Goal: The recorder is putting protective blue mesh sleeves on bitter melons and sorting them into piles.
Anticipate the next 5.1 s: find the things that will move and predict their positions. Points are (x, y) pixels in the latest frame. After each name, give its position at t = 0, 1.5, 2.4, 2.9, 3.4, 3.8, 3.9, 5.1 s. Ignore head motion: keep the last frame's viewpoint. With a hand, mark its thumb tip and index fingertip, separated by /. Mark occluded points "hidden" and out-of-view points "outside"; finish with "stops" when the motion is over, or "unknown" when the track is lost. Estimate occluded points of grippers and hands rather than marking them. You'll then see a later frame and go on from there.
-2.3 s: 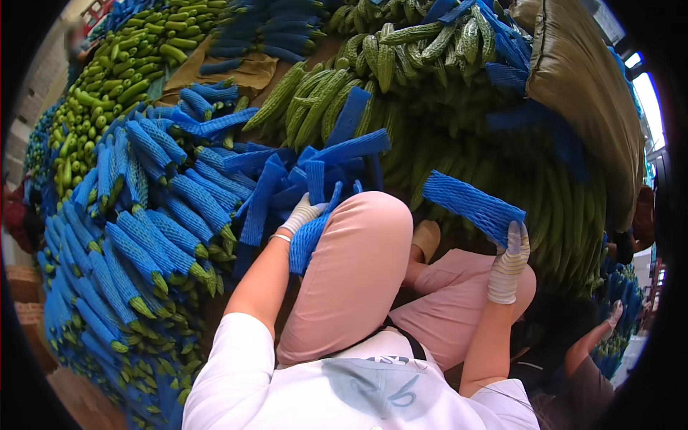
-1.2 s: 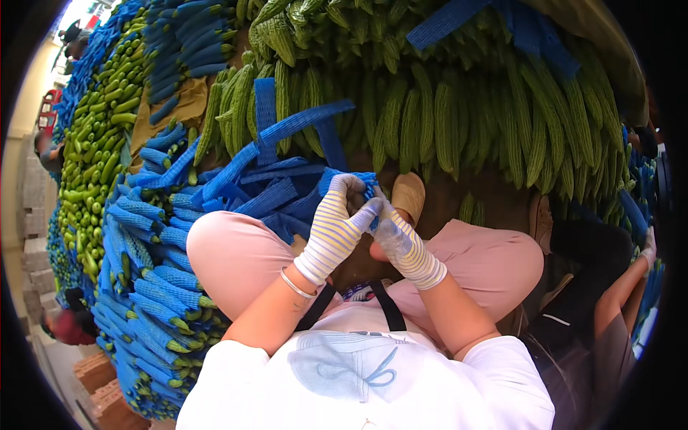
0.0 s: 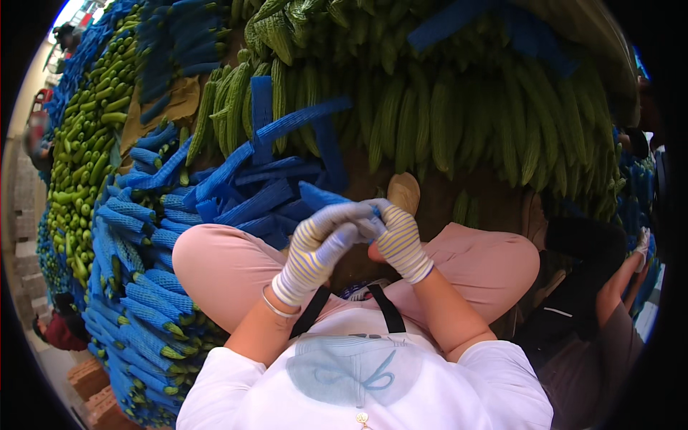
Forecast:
blue mesh sleeve: (328, 200) (328, 230) (345, 236) (359, 217) (372, 199) (355, 214) (348, 218) (302, 416)
green bitter melon: hidden hidden (421, 150) (356, 221) (376, 206) (358, 219) (352, 223) (301, 413)
left hand: (355, 230)/(365, 212) (365, 202)/(361, 169) (402, 223)/(390, 180) (341, 251)/(345, 227) (313, 244)/(323, 227) (240, 213)/(199, 178) (243, 224)/(211, 186) (319, 418)/(332, 418)
right hand: (367, 213)/(365, 208) (456, 145)/(458, 145) (398, 198)/(380, 193) (391, 171)/(390, 172) (386, 212)/(364, 196) (362, 245)/(355, 193) (350, 250)/(347, 193) (384, 153)/(386, 150)

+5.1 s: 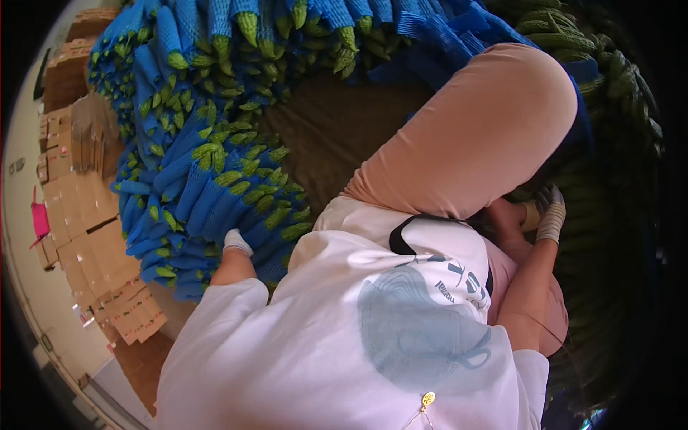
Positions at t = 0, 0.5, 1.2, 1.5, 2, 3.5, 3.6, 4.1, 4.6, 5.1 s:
blue mesh sleeve: (556, 138) (556, 138) (541, 154) (536, 143) (533, 172) (501, 164) (500, 163) (511, 151) (471, 142) (514, 158)
green bitter melon: hidden hidden hidden hidden hidden hidden hidden (571, 162) (568, 169) (544, 171)
left hand: (231, 236)/(237, 248) (148, 105)/(133, 111) (562, 176)/(573, 164) (569, 201)/(569, 184) (570, 176)/(577, 173) (555, 194)/(570, 154) (552, 192)/(569, 152) (568, 196)/(572, 156) (536, 195)/(550, 156) (535, 185)/(544, 165)
right hand: (554, 183)/(549, 181) (517, 159)/(527, 152) (577, 193)/(570, 172) (572, 203)/(567, 180) (555, 194)/(553, 187) (535, 173)/(531, 183) (538, 171)/(532, 180) (571, 172)/(562, 158) (553, 186)/(533, 162) (577, 175)/(570, 176)

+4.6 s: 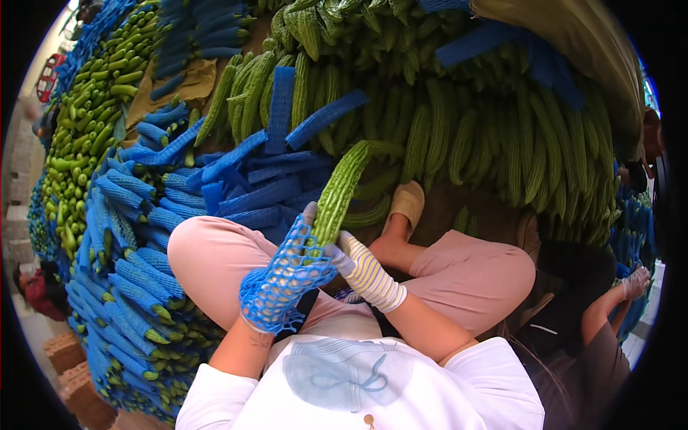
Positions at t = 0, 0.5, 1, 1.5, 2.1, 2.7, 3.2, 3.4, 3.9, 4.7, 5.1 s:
blue mesh sleeve: (286, 274) (327, 227) (347, 229) (162, 373) (275, 429) hidden hidden hidden hidden hidden hidden
green bitter melon: (338, 196) (327, 230) (347, 217) (164, 372) (273, 426) hidden hidden hidden hidden hidden hidden
blue mesh sleeve: hidden hidden hidden hidden hidden (300, 164) (267, 177) (270, 185) (259, 218) (254, 221) (287, 228)
left hand: (334, 260)/(318, 213) (307, 278)/(310, 241) (290, 273)/(300, 256) (132, 385)/(137, 367) outside (212, 263)/(194, 238) (301, 205)/(290, 191) (308, 213)/(300, 197) (312, 216)/(304, 196) (305, 219)/(299, 197) (304, 229)/(304, 207)
right hand: (329, 244)/(317, 235) (366, 162)/(367, 168) (355, 218)/(348, 182) (364, 133)/(361, 132) (356, 181)/(358, 174) (318, 178)/(315, 162) (302, 204)/(298, 176) (313, 213)/(312, 182) (325, 206)/(302, 198) (321, 211)/(299, 199) (329, 223)/(321, 212)

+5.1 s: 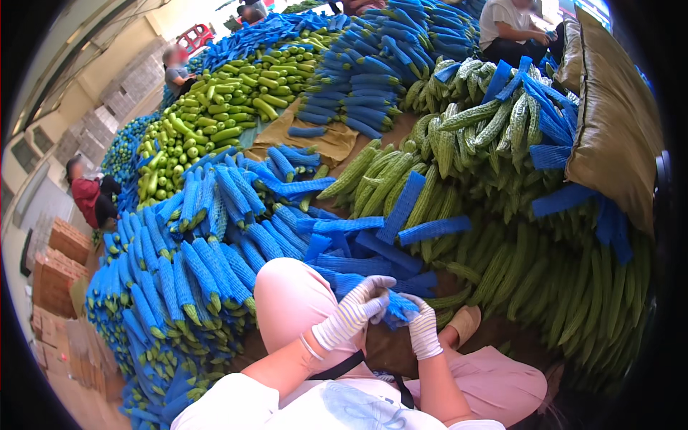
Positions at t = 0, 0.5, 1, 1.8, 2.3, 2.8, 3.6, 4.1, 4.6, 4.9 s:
blue mesh sleeve: (371, 296) (430, 280) (410, 291) (389, 296) (381, 297) (373, 300) (399, 299) (403, 296) (422, 307) (440, 291)
curved green bitter melon: hidden hidden hidden (474, 260) (442, 283) (442, 283) hidden hidden hidden hidden
small green bitter melon: hidden (456, 264) (456, 264) (456, 264) (456, 264) (450, 275) (436, 282) stops
green bitter melon: hidden hidden hidden hidden hidden (487, 247) (491, 250) (463, 251) (422, 307) (440, 293)
left hand: (389, 301)/(395, 285) (399, 295)/(407, 284) (405, 298)/(413, 284) (410, 294)/(428, 278) (397, 304)/(412, 289) (383, 307)/(395, 293) (428, 299)/(437, 273) (437, 298)/(444, 275) (407, 311)/(417, 305) (406, 328)/(410, 304)
right hand: (401, 307)/(398, 297) (406, 296)/(407, 294) (384, 320)/(380, 317) (473, 279)/(484, 271) (462, 281)/(482, 262) (458, 287)/(461, 273) (472, 267)/(476, 281) (442, 276)/(431, 274) (456, 281)/(456, 284) (466, 289)/(464, 289)

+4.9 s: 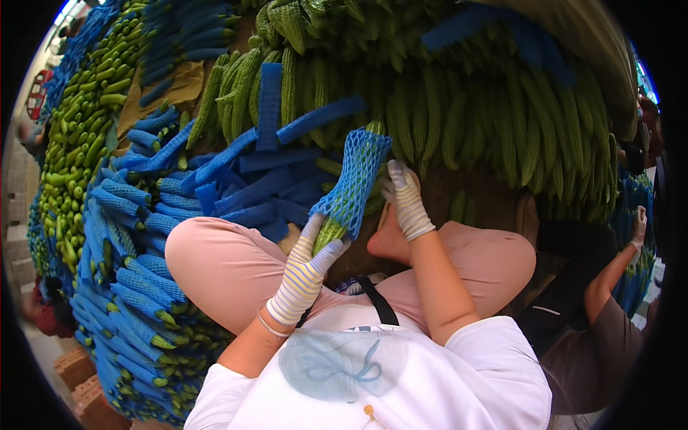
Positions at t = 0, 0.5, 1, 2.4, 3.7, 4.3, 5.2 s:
blue mesh sleeve: (355, 183) (341, 207) (290, 224) (217, 412) hidden hidden hidden
green bitter melon: (353, 188) (339, 212) (295, 227) (214, 411) hidden hidden hidden
blue mesh sleeve: hidden hidden hidden hidden (526, 46) (382, 122) (354, 201)
left hand: (336, 245)/(328, 212) (315, 186)/(314, 162) (292, 231)/(308, 199) (222, 415)/(234, 427) (315, 162)/(316, 131) (364, 176)/(358, 165) (347, 209)/(340, 206)
right hand: (390, 163)/(388, 163) (341, 238)/(347, 187) (370, 242)/(345, 194) (354, 186)/(354, 182) (510, 79)/(514, 74) (368, 184)/(370, 154) (351, 210)/(341, 185)

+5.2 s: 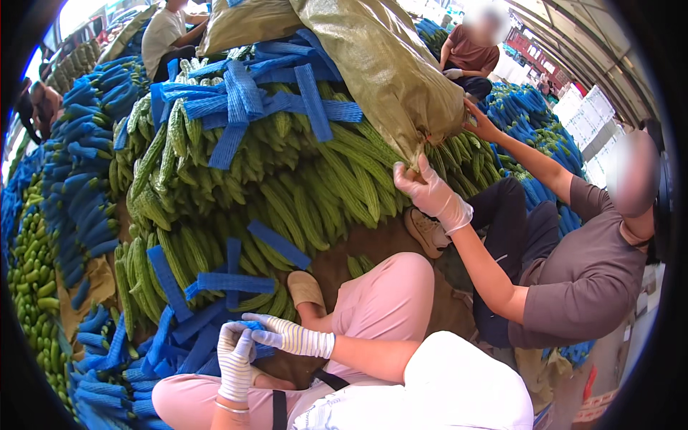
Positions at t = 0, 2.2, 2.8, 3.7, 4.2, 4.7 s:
blue mesh sleeve: (247, 328) (268, 314) (248, 335) (260, 350) (267, 355) (273, 317)
green bitter melon: hidden hidden hidden hidden (275, 288) (272, 324)
left hand: (252, 334)/(247, 335) (280, 314)/(278, 303) (276, 302)/(262, 278) (278, 311)/(261, 289) (282, 317)/(262, 302) (265, 347)/(258, 328)
right hand: (253, 333)/(242, 319) (269, 358)/(266, 355) (277, 398)/(274, 395) (370, 212)/(366, 213) (282, 316)/(269, 322) (279, 274)/(282, 276)

